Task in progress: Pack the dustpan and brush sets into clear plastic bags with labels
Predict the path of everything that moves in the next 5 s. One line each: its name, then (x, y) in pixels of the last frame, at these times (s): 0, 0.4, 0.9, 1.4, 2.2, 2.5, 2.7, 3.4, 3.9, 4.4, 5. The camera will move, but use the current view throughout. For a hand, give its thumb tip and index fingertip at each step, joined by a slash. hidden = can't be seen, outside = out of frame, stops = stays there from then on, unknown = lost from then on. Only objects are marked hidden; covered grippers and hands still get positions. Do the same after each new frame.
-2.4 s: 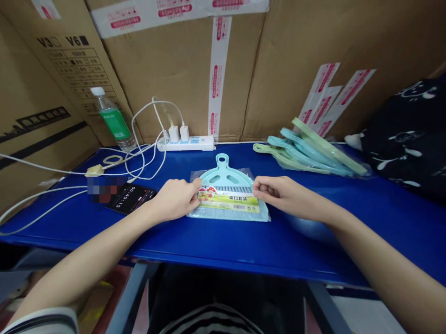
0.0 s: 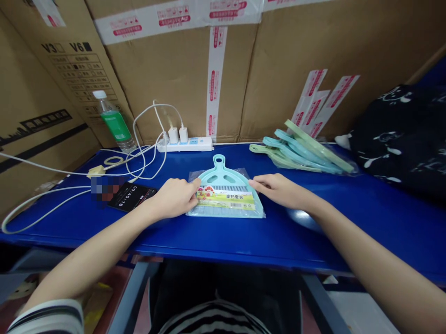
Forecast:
light blue dustpan: (224, 191) (227, 192) (229, 191) (229, 187) (221, 179) (201, 167) (195, 164) (190, 162) stops
light blue hand brush: (224, 184) (226, 185) (226, 183) (226, 179) (218, 174) (199, 164) (193, 161) (188, 160) stops
yellow paper label: (226, 198) (229, 199) (233, 195) (234, 192) (230, 182) (210, 167) (204, 164) (200, 162) stops
clear plastic bag: (225, 195) (229, 195) (231, 194) (231, 191) (224, 182) (203, 170) (198, 166) (193, 165) (190, 167) stops
left hand: (192, 194)/(191, 193) (195, 198)/(194, 197) (202, 201)/(203, 199) (198, 200)/(206, 198) (211, 199)/(213, 197) (196, 184)/(200, 182) (188, 181)/(195, 177) (191, 180)/(192, 178) (210, 196)/(201, 200) (211, 199)/(203, 201) (215, 198)/(210, 198)
right hand: (242, 181)/(262, 194) (244, 183)/(262, 195) (251, 181)/(261, 189) (248, 180)/(243, 179) (253, 176)/(244, 164) (252, 179)/(241, 171) (252, 179)/(241, 172) (257, 176)/(251, 183) (231, 177)/(235, 182) (225, 175)/(230, 181) (237, 172)/(234, 178)

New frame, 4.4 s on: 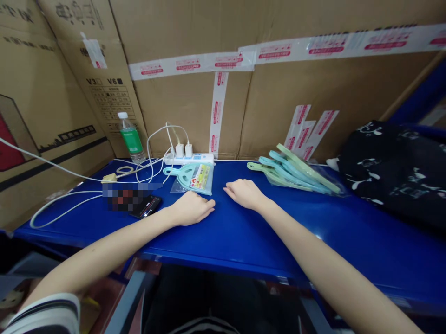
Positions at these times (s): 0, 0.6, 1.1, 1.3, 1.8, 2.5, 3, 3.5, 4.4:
bagged green dustpan and brush set: (309, 168) (309, 168) (309, 168) (309, 168) (309, 168) (309, 168) (309, 168) (305, 170) (292, 172)
stack of bagged dustpan sets: (294, 174) (294, 174) (294, 174) (294, 174) (294, 174) (294, 174) (298, 175) (294, 177) (280, 179)
right hand: (225, 188)/(229, 194) (235, 186)/(233, 192) (228, 192)/(231, 197) (228, 192)/(231, 197) (228, 193)/(231, 197) (229, 192)/(231, 196) (265, 176)/(259, 170) (267, 179)/(257, 175) (234, 182)/(232, 184)

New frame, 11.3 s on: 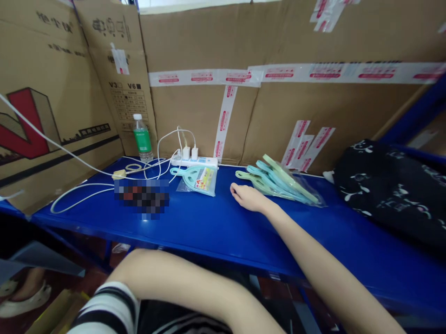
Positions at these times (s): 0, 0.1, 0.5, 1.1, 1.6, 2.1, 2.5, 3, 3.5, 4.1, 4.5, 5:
light blue dustpan: (199, 179) (199, 179) (199, 179) (199, 179) (199, 179) (202, 178) (208, 184) (218, 203) (219, 203) (218, 204) (220, 206) (223, 215)
light blue hand brush: (197, 177) (197, 177) (197, 177) (197, 177) (197, 177) (200, 176) (206, 182) (214, 197) (215, 196) (214, 202) (215, 203) (218, 212)
yellow paper label: (205, 179) (205, 179) (205, 179) (205, 179) (205, 179) (208, 179) (217, 187) (226, 201) (227, 199) (229, 197) (243, 182) (211, 174)
clear plastic bag: (199, 181) (199, 181) (199, 181) (199, 181) (199, 181) (203, 181) (212, 188) (229, 208) (229, 208) (223, 208) (226, 209) (231, 220)
right hand: (235, 194)/(230, 196) (235, 194)/(230, 196) (234, 192)/(230, 192) (235, 193)/(231, 193) (230, 192)/(228, 194) (219, 193)/(211, 185) (227, 194)/(226, 193) (236, 192)/(235, 196) (235, 192)/(236, 196) (227, 203)/(224, 188) (244, 180)/(235, 167) (221, 169)/(213, 166)

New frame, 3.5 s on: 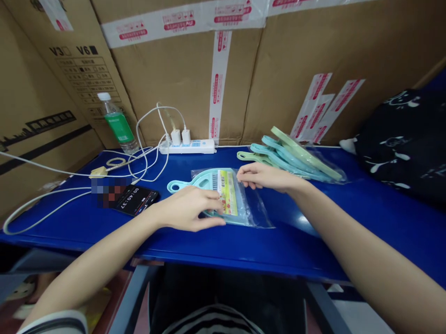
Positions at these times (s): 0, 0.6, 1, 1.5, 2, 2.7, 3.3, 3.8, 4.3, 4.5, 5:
light blue dustpan: (220, 194) (218, 194) (220, 197) (224, 207) (223, 193) (230, 194) (246, 172) (232, 183) (229, 191) stops
light blue hand brush: (214, 186) (214, 192) (215, 194) (219, 203) (218, 191) (223, 191) (240, 168) (228, 181) (225, 188) stops
yellow paper label: (228, 192) (231, 187) (248, 167) (205, 163) stops
clear plastic bag: (232, 199) (224, 198) (228, 199) (234, 211) (228, 196) (233, 201) (220, 165) (134, 156) (144, 170) (143, 168) (111, 161)
left hand: (221, 217)/(218, 216) (194, 180)/(188, 179) (195, 182)/(192, 182) (199, 185)/(196, 181) (194, 174)/(196, 170) (205, 178)/(206, 173) (201, 174)/(210, 176) (98, 170)/(115, 173) (126, 190)/(141, 181) (131, 183)/(146, 186) (96, 176)/(105, 185)
right hand: (237, 180)/(239, 185) (229, 194)/(223, 175) (248, 164)/(235, 148) (217, 153)/(208, 150) (239, 177)/(238, 176) (240, 186)/(244, 177) (260, 163)/(259, 157) (246, 175)/(244, 167) (242, 181)/(240, 175) (241, 182)/(238, 175) (245, 179)/(241, 164)

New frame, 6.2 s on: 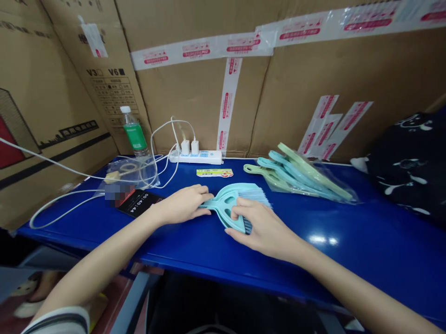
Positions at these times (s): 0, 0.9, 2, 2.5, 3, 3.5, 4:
light blue dustpan: (236, 196) (231, 162) (243, 163) stops
light blue hand brush: (237, 214) (253, 207) (251, 201) (252, 208) stops
yellow paper label: (215, 173) (215, 173) (209, 173) (202, 171) (210, 171) (197, 171) (197, 171)
bagged green dustpan and brush set: (315, 171) (315, 171) (315, 171) (306, 163) (286, 158) (232, 196) (228, 200)
left hand: (210, 213)/(212, 202) (205, 154)/(206, 152) (201, 184)/(204, 181) (190, 180)/(197, 176) (212, 187)/(217, 167) (208, 207)/(219, 182) (199, 202)/(211, 183)
right hand: (228, 228)/(238, 226) (241, 224)/(260, 230) (237, 216)/(246, 219) (299, 167)/(302, 165) (287, 177)/(273, 180) (228, 232)/(226, 216) (265, 204)/(257, 204)

